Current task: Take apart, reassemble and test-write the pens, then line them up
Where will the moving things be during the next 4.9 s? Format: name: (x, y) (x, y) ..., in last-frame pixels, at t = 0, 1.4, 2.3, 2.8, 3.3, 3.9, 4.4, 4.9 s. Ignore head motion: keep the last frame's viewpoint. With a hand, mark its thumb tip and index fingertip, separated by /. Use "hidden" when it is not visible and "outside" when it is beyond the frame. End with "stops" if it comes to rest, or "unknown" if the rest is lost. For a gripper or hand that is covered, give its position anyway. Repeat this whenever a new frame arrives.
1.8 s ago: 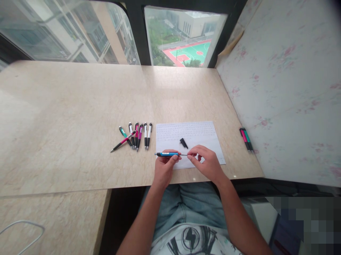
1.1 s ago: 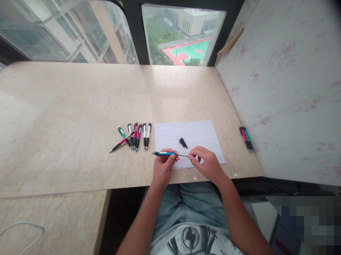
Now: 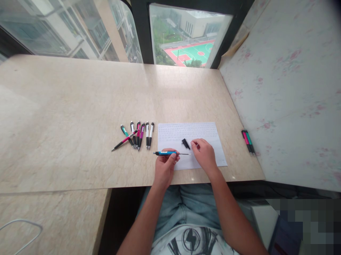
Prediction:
blue pen barrel: (166, 153) (170, 153) (170, 153) (175, 154) (178, 153) (174, 152) (176, 152) (187, 148)
thin ink refill: (184, 154) (198, 148) (190, 143) stops
left hand: (177, 154)/(175, 152) (176, 154)/(178, 153) (177, 154)/(177, 153) (183, 157)/(181, 155) (179, 155)/(179, 153) (175, 153)/(176, 152) (177, 154)/(178, 152) (180, 155)/(181, 153)
right hand: (193, 143)/(191, 145) (205, 155)/(202, 155) (195, 150)/(193, 150) (184, 155)/(182, 161) (187, 156)/(185, 155) (194, 145)/(191, 145) (193, 149)/(190, 148) (194, 154)/(191, 152)

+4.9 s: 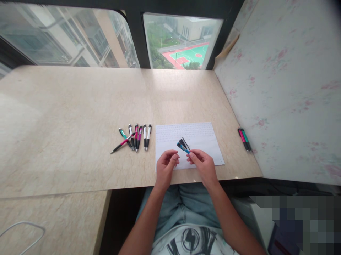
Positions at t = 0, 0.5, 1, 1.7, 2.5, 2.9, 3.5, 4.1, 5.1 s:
blue pen barrel: (183, 148) (194, 143) (194, 143) (194, 143) (194, 143) (194, 144) (176, 157) (174, 153) (172, 153)
left hand: (176, 155)/(177, 154) (175, 155)/(177, 154) (176, 155)/(179, 155) (182, 159)/(183, 163) (182, 159)/(183, 162) (181, 159)/(183, 162) (182, 160)/(182, 157) (177, 156)/(175, 149) (174, 156)/(173, 150)
right hand: (190, 153)/(188, 152) (199, 149)/(198, 149) (192, 152)/(191, 157) (185, 159)/(189, 169) (202, 149)/(200, 153) (198, 150)/(197, 148) (186, 158)/(184, 167) (192, 146)/(187, 143) (188, 155)/(185, 156)

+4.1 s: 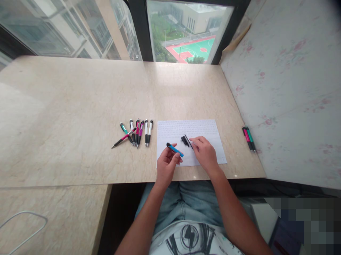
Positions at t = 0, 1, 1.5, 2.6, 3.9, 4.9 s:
small pen click plunger: hidden (189, 152) (181, 156) (185, 163) (184, 153) hidden
right hand: (194, 144)/(189, 140) (190, 153)/(187, 153) (184, 158)/(182, 158) (187, 161)/(186, 163) (188, 154)/(185, 155) (200, 149)/(199, 151)

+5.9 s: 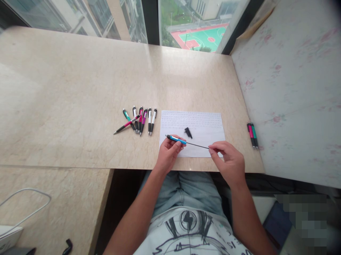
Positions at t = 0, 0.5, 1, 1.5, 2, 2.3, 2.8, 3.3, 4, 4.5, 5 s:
thin ink refill: (198, 146) (193, 144) (192, 146) (191, 146) (191, 145) (192, 145) (191, 144) (189, 142) stops
black inner pen tube: (189, 132) (189, 132) (189, 132) (189, 132) (189, 132) (189, 132) (203, 139) (205, 144) (208, 139) (191, 130) (190, 130)
right hand: (211, 150)/(209, 149) (204, 146)/(201, 143) (201, 148)/(198, 147) (198, 148)/(195, 143) (195, 138)/(195, 139) (192, 137)/(193, 138) (209, 144)/(209, 140) (212, 147)/(212, 145) (214, 143)/(213, 141) (195, 135)/(192, 131) (192, 137)/(189, 134)

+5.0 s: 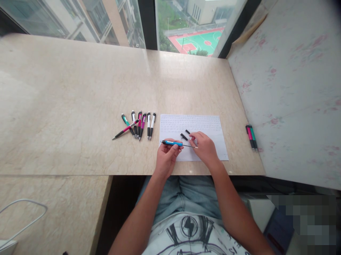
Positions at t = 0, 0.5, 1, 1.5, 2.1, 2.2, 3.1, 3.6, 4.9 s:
black inner pen tube: (189, 132) (189, 132) (189, 132) (189, 132) (197, 137) (203, 140) (193, 147) (190, 146) (190, 147)
right hand: (192, 140)/(188, 138) (205, 148)/(204, 147) (202, 149)/(201, 149) (194, 148)/(193, 139) (203, 142)/(201, 141) (208, 146)/(208, 144) (200, 150)/(198, 149) (195, 148)/(193, 149) (194, 145)/(192, 155)

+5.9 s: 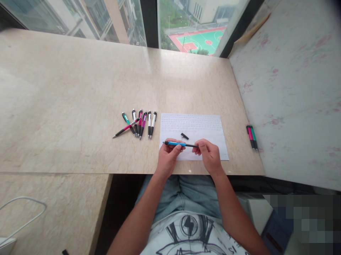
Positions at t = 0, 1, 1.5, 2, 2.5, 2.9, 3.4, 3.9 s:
black rubber grip sleeve: (185, 136) (204, 148) (201, 146) (194, 147) (192, 146) stops
silver pen tip cone: (183, 137) (183, 137) (183, 137) (183, 137) (183, 137) (199, 144) (201, 147) (198, 147)
right hand: (201, 141)/(195, 149) (209, 150)/(206, 147) (207, 149)/(204, 146) (195, 149)/(192, 147) (188, 142)/(183, 137) (198, 142)/(198, 141) (203, 148)/(202, 146) (199, 149)/(198, 147)

